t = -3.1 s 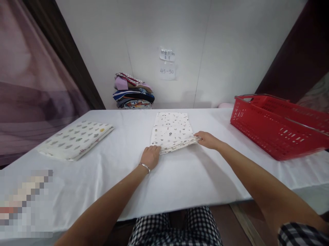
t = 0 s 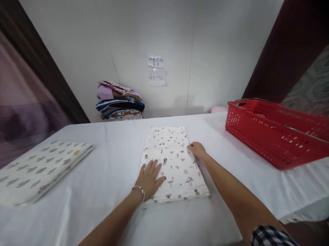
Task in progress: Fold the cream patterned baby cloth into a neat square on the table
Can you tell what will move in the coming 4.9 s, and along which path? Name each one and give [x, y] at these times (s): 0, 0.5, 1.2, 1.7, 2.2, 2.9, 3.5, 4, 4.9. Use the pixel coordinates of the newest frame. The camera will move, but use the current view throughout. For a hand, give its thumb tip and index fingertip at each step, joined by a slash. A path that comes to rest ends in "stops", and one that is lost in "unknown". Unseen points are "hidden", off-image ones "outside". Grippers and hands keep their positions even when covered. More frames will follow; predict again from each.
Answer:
left hand: [163, 178]/[161, 165] [167, 152]/[163, 145] unknown
right hand: [190, 147]/[190, 149] [187, 148]/[189, 149] [188, 146]/[187, 145] [192, 146]/[189, 142] [190, 144]/[189, 141] [194, 155]/[195, 152] [195, 160]/[195, 155] [194, 156]/[194, 152] [196, 158]/[195, 151]

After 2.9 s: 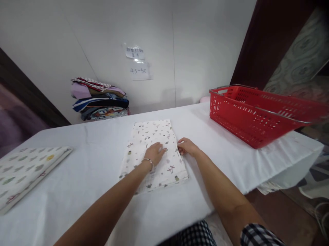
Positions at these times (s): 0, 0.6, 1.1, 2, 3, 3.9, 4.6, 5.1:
cream baby cloth with small animal and plant prints: [152, 149] [152, 150] [152, 151] [153, 151] [155, 152] [153, 153] [133, 166] [127, 171]
left hand: [165, 149]/[162, 146] [173, 147]/[173, 151] [175, 149]/[174, 150] [171, 150]/[173, 147] [142, 159]/[138, 151] [167, 190]/[167, 173] [99, 207]/[116, 198] [73, 200]/[66, 200]
right hand: [177, 146]/[178, 143] [178, 150]/[178, 146] [176, 147]/[177, 143] [179, 149]/[179, 142] [180, 147]/[179, 144] [179, 149]/[177, 146] [180, 145]/[180, 140] [170, 147]/[172, 143]

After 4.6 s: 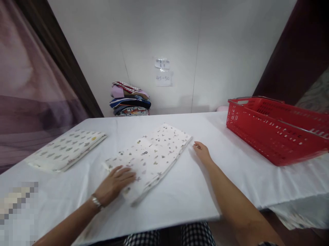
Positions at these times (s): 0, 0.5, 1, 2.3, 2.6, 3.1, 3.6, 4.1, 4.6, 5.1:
cream baby cloth with small animal and plant prints: [152, 156] [146, 160] [172, 148] [176, 153] stops
left hand: [125, 181]/[137, 178] [107, 172]/[102, 171] [140, 149]/[137, 144] [151, 168]/[153, 167] [149, 167]/[151, 168] [150, 170]/[151, 168] [150, 169]/[152, 168] [152, 172]/[153, 172] [151, 168]/[152, 166] [142, 162]/[147, 160]
right hand: [194, 146]/[194, 142] [184, 147]/[186, 144] [211, 152]/[215, 154] [160, 169]/[160, 170] [160, 170]/[159, 170] [160, 170]/[160, 170] [160, 171]/[159, 170] [160, 168]/[160, 168] [161, 169]/[159, 169] [162, 165]/[160, 163]

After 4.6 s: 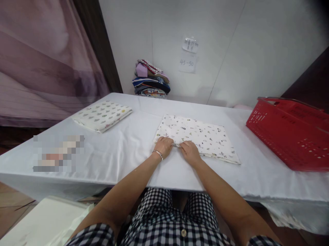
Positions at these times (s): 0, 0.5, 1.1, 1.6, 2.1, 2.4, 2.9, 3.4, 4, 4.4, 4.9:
cream baby cloth with small animal and plant prints: [196, 137] [196, 136] [196, 136] [194, 135] [190, 132] stops
left hand: [172, 145]/[173, 144] [166, 138]/[170, 138] [157, 141]/[160, 141] [161, 145]/[168, 140] [171, 147]/[176, 143] [172, 147]/[175, 142] [184, 148]/[185, 145] [189, 148]/[190, 147] [189, 147]/[191, 149] [199, 151]/[200, 152] [200, 151]/[203, 153]
right hand: [181, 147]/[179, 147] [183, 144]/[181, 142] [180, 147]/[178, 147] [180, 147]/[178, 147] [200, 151]/[197, 147] [216, 155]/[213, 153] [225, 158]/[222, 155] [218, 155]/[214, 153] stops

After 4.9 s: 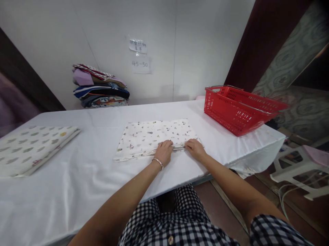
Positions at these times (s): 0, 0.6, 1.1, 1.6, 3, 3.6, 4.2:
cream baby cloth with small animal and plant prints: [158, 137] [157, 136] [157, 137] [157, 137] [165, 138] stops
left hand: [170, 150]/[173, 151] [170, 151]/[173, 151] [171, 151]/[173, 151] [169, 152]/[172, 151] [94, 167]/[99, 164] [120, 154]/[117, 161] [123, 152]/[120, 158]
right hand: [185, 146]/[184, 147] [202, 148]/[197, 143] [199, 143]/[199, 140] [200, 142]/[202, 142] [184, 155]/[181, 146] [187, 151]/[186, 144] [186, 151]/[186, 147]

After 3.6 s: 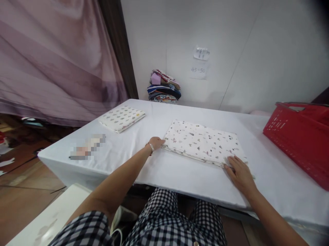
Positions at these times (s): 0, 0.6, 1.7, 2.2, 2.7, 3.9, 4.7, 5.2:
right hand: [226, 167]/[226, 159] [226, 166]/[226, 161] [226, 166]/[226, 161] [226, 166]/[226, 161] [226, 166]/[226, 161] [242, 162]/[246, 159] [177, 154]/[176, 147] [200, 164]/[200, 155]

